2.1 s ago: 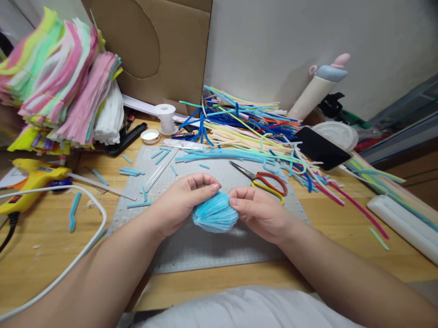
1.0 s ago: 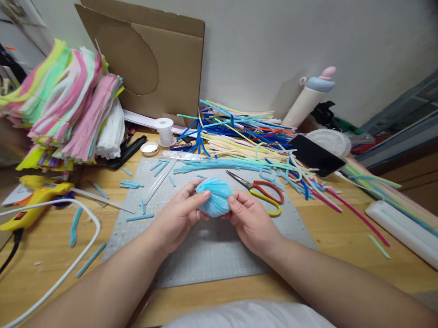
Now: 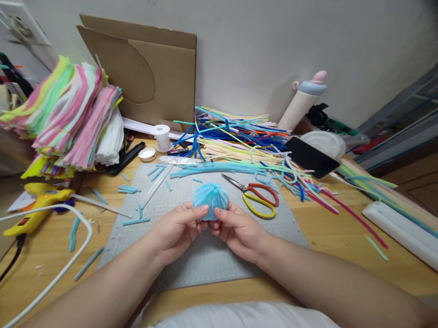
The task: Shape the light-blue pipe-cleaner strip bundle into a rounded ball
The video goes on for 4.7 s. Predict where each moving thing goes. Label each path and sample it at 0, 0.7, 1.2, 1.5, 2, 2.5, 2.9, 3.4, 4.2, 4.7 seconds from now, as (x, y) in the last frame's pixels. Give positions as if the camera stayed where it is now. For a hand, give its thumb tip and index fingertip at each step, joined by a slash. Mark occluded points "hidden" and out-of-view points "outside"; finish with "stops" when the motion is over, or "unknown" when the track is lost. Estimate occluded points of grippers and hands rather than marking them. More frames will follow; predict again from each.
light-blue pipe-cleaner bundle: (211, 200) (208, 208) (208, 209) (211, 206) (209, 211) (209, 208) (212, 211) (214, 209) (211, 213) (213, 210)
left hand: (212, 208)/(220, 211) (212, 205)/(220, 202) (215, 211)/(218, 210) (217, 212)/(219, 205) (209, 207)/(200, 192) (210, 207)/(213, 210) (211, 207)/(212, 211) (214, 209)/(219, 209) (212, 205)/(217, 210) (213, 210)/(217, 212)
right hand: (213, 211)/(211, 209) (218, 205)/(216, 183) (217, 207)/(207, 193) (221, 203)/(213, 191) (219, 210)/(214, 192) (208, 230)/(208, 203) (215, 214)/(216, 195) (217, 209)/(212, 186) (214, 214)/(206, 193) (215, 213)/(211, 187)

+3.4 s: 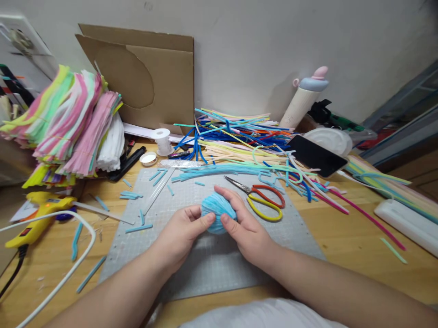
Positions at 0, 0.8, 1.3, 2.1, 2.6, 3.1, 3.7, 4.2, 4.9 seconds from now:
light-blue pipe-cleaner bundle: (218, 213) (215, 218) (217, 215) (218, 215) (217, 220) (214, 220) (222, 217) (215, 228) (216, 232)
left hand: (218, 214)/(224, 213) (216, 209)/(221, 214) (217, 216)/(222, 217) (221, 220)/(225, 216) (186, 196)/(183, 190) (194, 201)/(190, 194) (229, 238)/(219, 193) (209, 217)/(209, 221) (209, 221)/(210, 227)
right hand: (221, 214)/(215, 189) (218, 219)/(209, 196) (219, 218)/(214, 191) (220, 217)/(215, 192) (223, 209)/(215, 194) (212, 236)/(202, 210) (234, 187)/(208, 206) (217, 227)/(210, 210) (219, 222)/(220, 227)

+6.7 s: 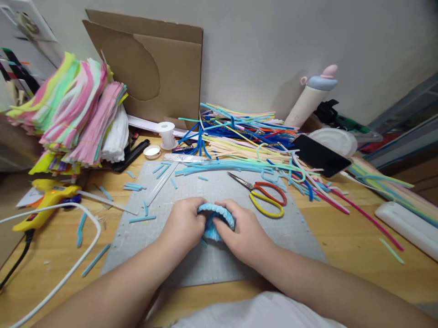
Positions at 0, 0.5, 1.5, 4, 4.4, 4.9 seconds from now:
light-blue pipe-cleaner bundle: (215, 221) (219, 226) (231, 221) (212, 204) (229, 203) (228, 194)
left hand: (201, 215)/(211, 217) (216, 215)/(216, 215) (242, 248)/(233, 196) (203, 189)/(212, 190) (213, 222)/(214, 200) (189, 190)/(190, 189)
right hand: (217, 219)/(211, 209) (223, 214)/(223, 218) (235, 207)/(229, 202) (258, 190)/(254, 167) (229, 192)/(227, 191) (241, 177)/(226, 185)

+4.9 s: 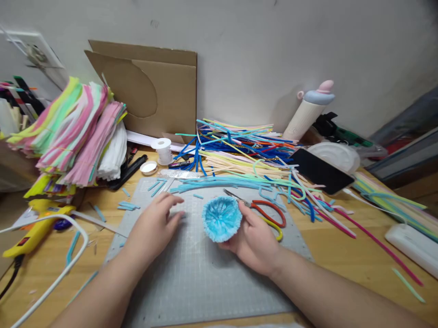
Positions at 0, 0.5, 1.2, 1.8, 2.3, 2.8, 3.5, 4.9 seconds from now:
light-blue pipe-cleaner bundle: (222, 219) (219, 219) (217, 220) (220, 235) (219, 245) (221, 238) (220, 241) (224, 243)
left hand: (182, 213)/(184, 211) (217, 221)/(215, 220) (222, 223)/(227, 218) (224, 235)/(226, 237) (223, 236)/(221, 244) (222, 233)/(225, 237) (219, 230)/(225, 240) (217, 225)/(213, 231)
right hand: (236, 199)/(220, 208) (228, 227)/(225, 200) (228, 215)/(224, 198) (225, 240)/(216, 229) (221, 243)/(218, 243) (225, 236)/(218, 235) (227, 237)/(217, 240) (230, 225)/(226, 232)

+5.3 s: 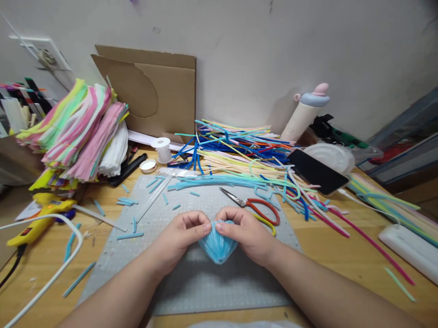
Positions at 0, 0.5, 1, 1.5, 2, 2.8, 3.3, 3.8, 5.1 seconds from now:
light-blue pipe-cleaner bundle: (218, 242) (214, 225) (217, 230) (216, 241) (215, 234) (216, 225) (215, 222) (212, 224) (233, 226)
left hand: (214, 224)/(209, 233) (205, 210)/(212, 217) (210, 216)/(211, 225) (214, 219)/(210, 227) (208, 215)/(207, 228) (216, 226)/(221, 225) (211, 216)/(217, 219) (199, 203)/(211, 211) (228, 197)/(237, 221)
right hand: (215, 226)/(221, 230) (224, 206)/(222, 214) (222, 211)/(223, 219) (213, 223)/(218, 232) (219, 215)/(224, 224) (225, 202)/(220, 206) (218, 221)/(211, 201) (214, 227)/(213, 206) (238, 204)/(233, 206)

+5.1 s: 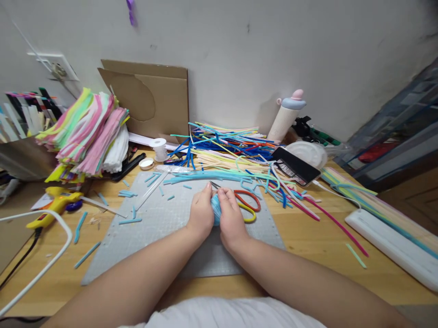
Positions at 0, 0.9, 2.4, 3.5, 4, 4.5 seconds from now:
light-blue pipe-cleaner bundle: (216, 209) (214, 200) (217, 203) (220, 207) (214, 199) (218, 205)
left hand: (212, 185)/(217, 203) (201, 179)/(206, 195) (211, 186)/(214, 203) (215, 191)/(218, 211) (197, 182)/(207, 200) (206, 190)/(214, 210)
right hand: (220, 191)/(217, 194) (213, 192)/(215, 184) (223, 187)/(214, 187) (224, 190)/(212, 193) (230, 182)/(221, 181) (223, 189)/(212, 189)

